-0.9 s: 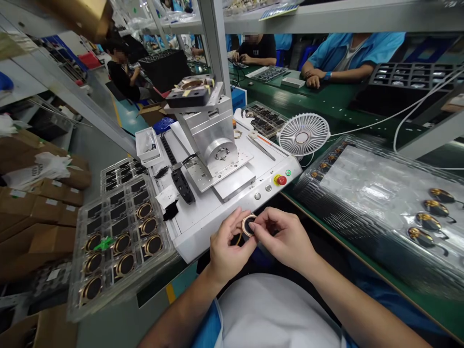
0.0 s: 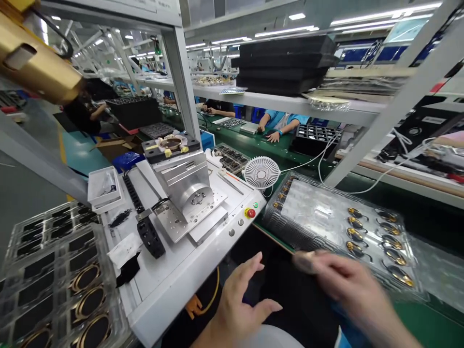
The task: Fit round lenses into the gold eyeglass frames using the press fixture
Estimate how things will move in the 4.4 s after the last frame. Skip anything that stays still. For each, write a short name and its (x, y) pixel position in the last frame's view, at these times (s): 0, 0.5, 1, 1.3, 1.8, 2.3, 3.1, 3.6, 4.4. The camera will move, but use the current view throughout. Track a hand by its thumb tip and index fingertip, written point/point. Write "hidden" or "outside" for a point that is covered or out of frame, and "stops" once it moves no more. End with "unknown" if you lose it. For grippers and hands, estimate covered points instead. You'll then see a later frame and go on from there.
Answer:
gold round frame: (171, 143) (171, 143) (171, 143) (171, 143) (171, 143) (171, 143) (167, 144) (249, 185) (264, 232)
gold round frame: (86, 278) (86, 278) (86, 278) (86, 278) (86, 278) (87, 288) (80, 225) (170, 164) (173, 142)
left hand: (275, 306)/(258, 264) (276, 319)/(278, 305) (262, 330)/(253, 332) (238, 326)/(239, 322) outside/(110, 323) (87, 292)/(93, 284) (73, 251)/(81, 252) (167, 180)/(170, 182) (185, 175)/(177, 154)

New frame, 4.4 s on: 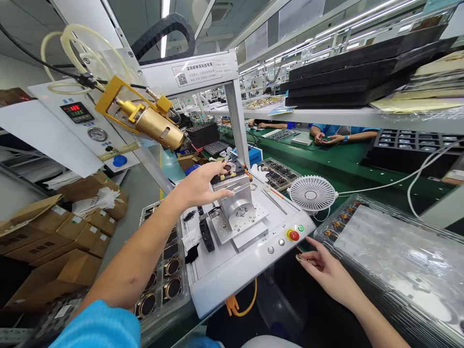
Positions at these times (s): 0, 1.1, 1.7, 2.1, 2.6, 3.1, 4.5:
gold round frame: (308, 259) (295, 299) (290, 307) (292, 318) (259, 298) hidden (267, 295)
gold round frame: (227, 168) hidden hidden hidden hidden hidden (218, 157)
round black lens with gold ribbon: outside outside outside (301, 298) (267, 276) (263, 267) (286, 295)
left hand: (233, 194)/(229, 177) (297, 306)/(292, 283) (291, 314)/(287, 291) (288, 331)/(294, 290) (257, 301)/(265, 277) unknown
right hand: (301, 259)/(302, 240) (360, 282)/(359, 267) outside (303, 294)/(296, 297) (272, 246)/(274, 251) (267, 261)/(268, 259) (281, 292)/(285, 294)

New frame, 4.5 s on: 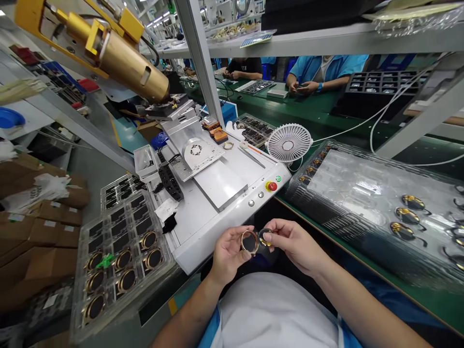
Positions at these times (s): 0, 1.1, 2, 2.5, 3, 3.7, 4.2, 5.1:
gold round frame: (249, 243) (253, 246) (248, 262) (228, 246) (230, 256) (244, 238) (249, 239) hidden
round black lens with gold ribbon: (266, 238) (257, 244) (243, 258) (217, 246) (222, 260) (242, 242) (249, 243) hidden
left hand: (250, 254)/(246, 231) (255, 262)/(245, 233) (255, 279)/(241, 252) (231, 254)/(227, 238) (236, 267)/(223, 238) (251, 248)/(236, 221) (256, 250)/(241, 226) (220, 245)/(221, 234)
right hand: (262, 237)/(265, 238) (249, 245)/(263, 237) (240, 261)/(253, 261) (242, 220)/(251, 221) (240, 180)/(251, 184) (245, 238)/(255, 243) (249, 240)/(258, 239) unknown

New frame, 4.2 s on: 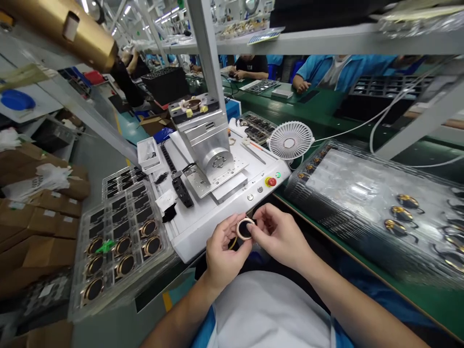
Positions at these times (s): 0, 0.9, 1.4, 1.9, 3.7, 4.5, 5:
gold round frame: (245, 229) hidden hidden hidden hidden hidden outside
gold round frame: (191, 104) (191, 104) (191, 104) (191, 104) (276, 199) (266, 241) (262, 238)
gold round frame: (95, 246) (95, 246) (98, 251) (124, 221) (192, 110) (178, 103) hidden
round black lens with gold ribbon: (245, 229) hidden hidden hidden hidden hidden outside
left hand: (252, 240)/(238, 217) (217, 234)/(218, 223) (107, 246)/(109, 244) (123, 237)/(124, 239) (205, 139)/(197, 115) (264, 249)/(263, 227) (267, 244)/(263, 227)

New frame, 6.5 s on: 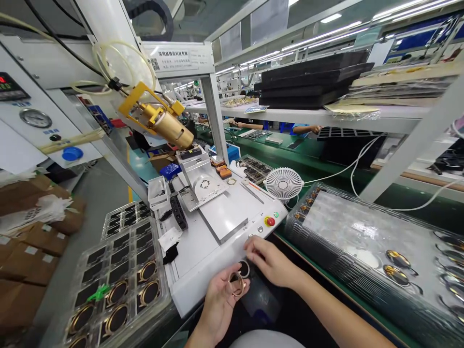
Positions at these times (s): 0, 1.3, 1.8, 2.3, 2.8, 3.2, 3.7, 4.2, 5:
gold round frame: (236, 283) (267, 307) (248, 282) (251, 285) (252, 286) (252, 285) (248, 285) (235, 276) (246, 270)
round black lens with gold ribbon: (244, 269) (265, 264) (268, 270) (254, 281) (255, 280) (256, 278) (251, 279) (235, 274) (245, 269)
left hand: (230, 286)/(240, 268) (273, 332)/(267, 277) (244, 295)/(248, 270) (257, 312)/(244, 272) (259, 315)/(245, 271) (259, 314)/(245, 272) (255, 308)/(242, 276) (245, 289)/(224, 257) (254, 282)/(237, 256)
right hand: (249, 252)/(251, 258) (259, 273)/(262, 265) (264, 271)/(267, 276) (250, 288)/(264, 287) (250, 288)/(258, 273) (250, 287)/(258, 271) (242, 282)/(255, 289) (241, 210)/(252, 216) (247, 270)/(252, 277)

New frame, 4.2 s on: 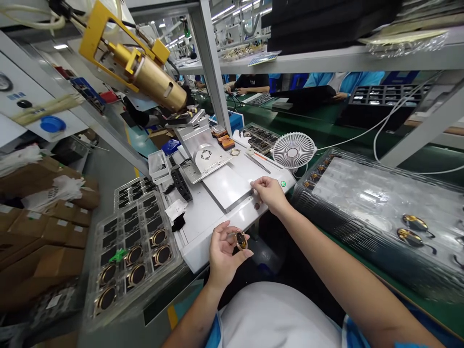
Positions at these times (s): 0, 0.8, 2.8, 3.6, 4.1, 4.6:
gold round frame: (241, 241) (251, 236) hidden hidden hidden hidden
gold round frame: hidden (191, 123) (191, 123) (246, 119) (288, 200) (285, 215)
gold round frame: (158, 238) (158, 238) (154, 243) (202, 122) (205, 128) (199, 120)
round black lens with gold ribbon: (241, 240) (251, 236) hidden hidden hidden hidden
left hand: (251, 252)/(229, 225) (259, 246)/(243, 223) (157, 240)/(160, 244) (207, 121)/(211, 131) (215, 152)/(208, 125) (211, 146)/(204, 125)
right hand: (245, 180)/(257, 186) (253, 236)/(257, 242) (250, 146)/(252, 142) (249, 130)/(248, 120) (281, 199)/(281, 185) (278, 210)/(279, 184)

